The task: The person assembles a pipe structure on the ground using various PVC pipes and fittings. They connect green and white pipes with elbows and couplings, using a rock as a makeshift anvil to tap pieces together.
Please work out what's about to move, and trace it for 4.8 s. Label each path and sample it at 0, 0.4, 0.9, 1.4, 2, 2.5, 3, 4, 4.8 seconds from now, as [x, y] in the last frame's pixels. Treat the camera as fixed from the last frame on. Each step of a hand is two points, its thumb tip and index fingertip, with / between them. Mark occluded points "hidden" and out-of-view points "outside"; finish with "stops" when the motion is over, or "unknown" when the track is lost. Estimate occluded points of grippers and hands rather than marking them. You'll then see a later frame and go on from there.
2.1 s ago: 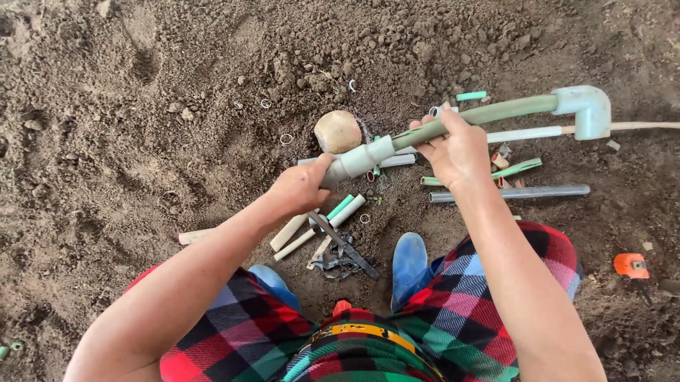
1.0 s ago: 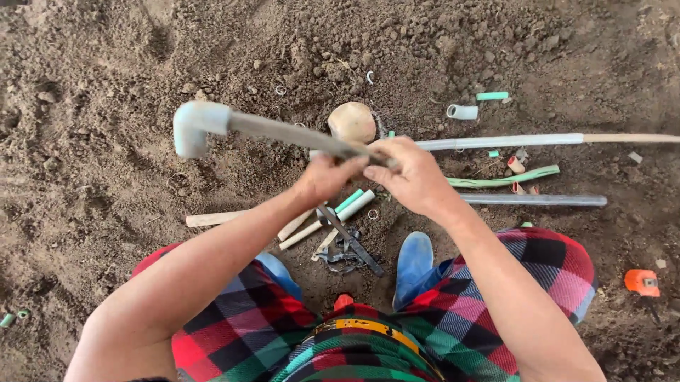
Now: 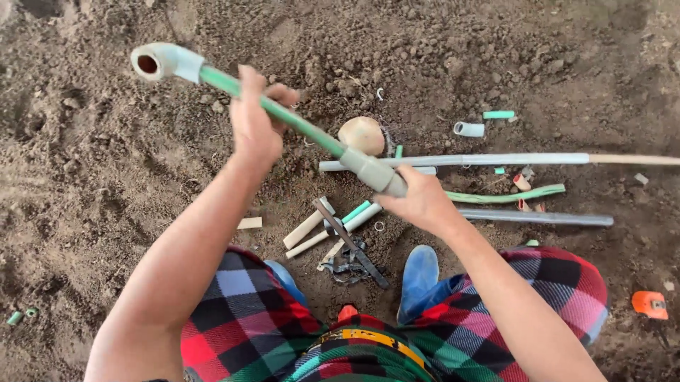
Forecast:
green pipe with elbow and coupling: [289, 118] [272, 121] [281, 123] [278, 125] [291, 102] [276, 97] [269, 98] [322, 126] [302, 141]
left hand: [246, 66]/[268, 79] [235, 55]/[247, 75] [244, 77]/[261, 88] [254, 80]/[259, 93] [316, 98]/[314, 109] [287, 78]/[290, 89] [271, 79]/[282, 91] [253, 65]/[202, 67] [205, 53]/[191, 67]
right hand: [374, 200]/[385, 178] [370, 220]/[374, 209] [373, 205]/[390, 194] [376, 201]/[380, 195] [350, 224]/[357, 207] [352, 216]/[364, 218] [358, 206]/[370, 200] [411, 196]/[421, 175] [407, 202]/[413, 178]

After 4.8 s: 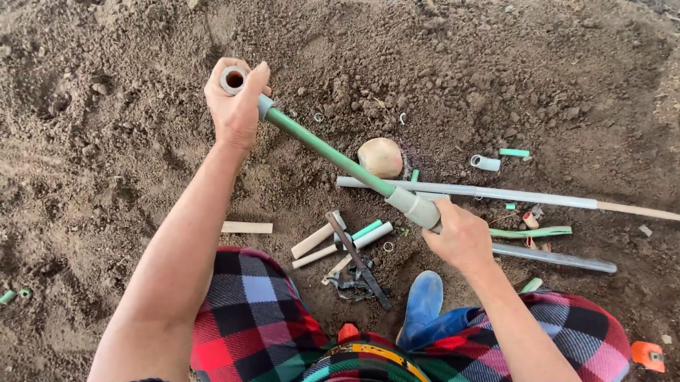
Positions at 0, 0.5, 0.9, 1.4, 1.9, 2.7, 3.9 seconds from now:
green pipe with elbow and coupling: [338, 158] [350, 152] [350, 138] [326, 169] [296, 154] [281, 153] [315, 168]
left hand: [266, 66]/[251, 76] [310, 108]/[272, 94] [350, 177]/[340, 172] [355, 194]/[356, 182] [325, 172]/[327, 167] [306, 166]/[309, 160] [328, 183]/[335, 173]
right hand: [427, 229]/[435, 207] [419, 224]/[429, 206] [413, 222]/[428, 203] [413, 221]/[420, 201] [439, 214]/[455, 178] [434, 219]/[439, 199] [447, 185]/[440, 187]

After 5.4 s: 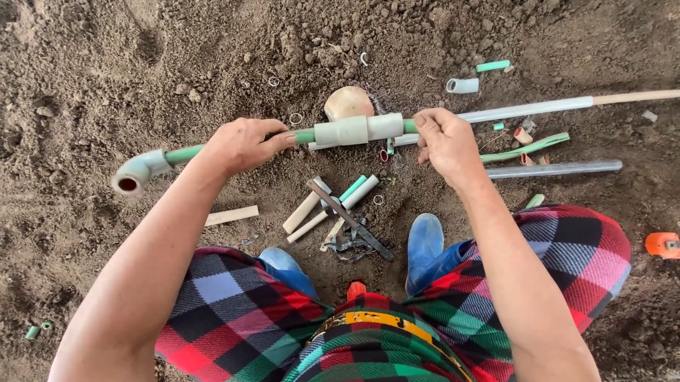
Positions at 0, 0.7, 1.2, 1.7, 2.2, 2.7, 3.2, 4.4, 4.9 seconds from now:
green pipe with elbow and coupling: [270, 140] [253, 147] [222, 140] [202, 154] [177, 170] [208, 183] [212, 185] [239, 184] [241, 184]
long white pipe: [574, 103] [574, 103] [574, 103] [574, 103] [595, 91] [631, 97] [633, 101] [642, 105] [637, 107]
left hand: [293, 138]/[287, 141] [289, 141]/[275, 153] [264, 130]/[245, 148] [241, 147]/[230, 154] [223, 158]/[215, 169] [250, 180]/[241, 185] [252, 179]/[244, 186] [276, 189]/[267, 177] [256, 198]/[246, 192]
right hand: [419, 113]/[413, 118] [419, 121]/[420, 118] [370, 143]/[370, 147] [360, 135]/[366, 148] [397, 112]/[411, 124] [432, 122]/[441, 133] [433, 126]/[443, 137] [418, 128]/[419, 136] [414, 139]/[424, 149]

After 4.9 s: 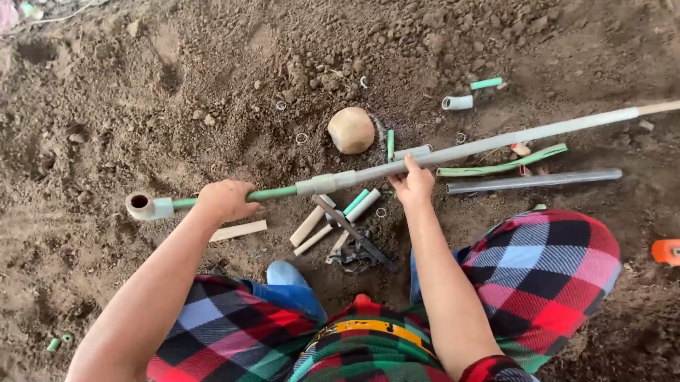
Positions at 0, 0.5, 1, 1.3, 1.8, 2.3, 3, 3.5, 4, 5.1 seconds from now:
green pipe with elbow and coupling: [246, 197] [300, 197] [325, 187] [346, 187] [352, 191] [348, 190] [358, 183] [354, 184] [358, 181] [353, 170]
long white pipe: [616, 116] [661, 111] outside outside [656, 102] [593, 125] [573, 140] stops
saw blade with black handle: [353, 230] [353, 230] [353, 230] [353, 230] [353, 230] [353, 230] [353, 230] [353, 230] [351, 229] [399, 165]
left hand: [260, 210]/[251, 205] [310, 209]/[298, 200] [336, 200]/[323, 192] [356, 200]/[348, 189] [328, 207]/[323, 184] [303, 170]/[281, 164] [300, 181]/[287, 179] [301, 182]/[285, 179] [301, 182]/[282, 182] [401, 195]/[400, 187]
right hand: [407, 153]/[419, 162] [412, 157]/[416, 163] [401, 169]/[399, 180] [399, 170]/[406, 180] [399, 176]/[402, 181] [398, 179]/[397, 183] [378, 230]/[383, 224] [379, 243]/[384, 238] [367, 271]/[375, 259] [404, 205]/[399, 199]

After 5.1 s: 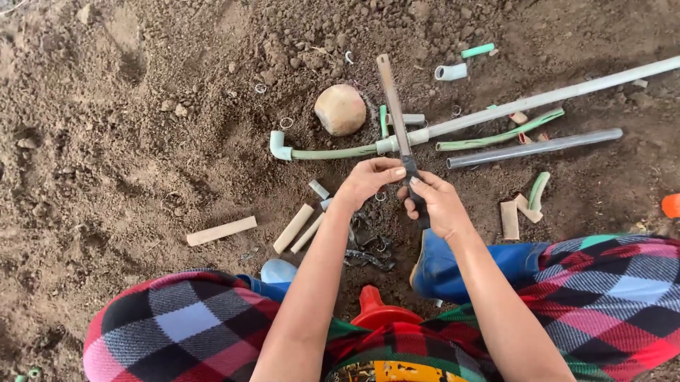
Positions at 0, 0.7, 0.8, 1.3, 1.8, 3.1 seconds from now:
saw blade with black handle: [402, 138] [402, 146] [405, 149] [398, 158] [439, 159] [461, 169]
dark gray elbow fitting: [327, 204] [327, 204] [327, 204] [336, 209] [348, 207] [343, 215]
left hand: [407, 169]/[404, 162] [316, 182]/[313, 180] [315, 194]/[315, 193] [333, 214]/[325, 208] [356, 212]/[351, 208] [341, 216]/[337, 209]
right hand: [411, 180]/[405, 174] [402, 184]/[400, 194] [402, 185]/[400, 194] [396, 193]/[398, 199] [419, 183]/[419, 189] [434, 192]/[450, 184]

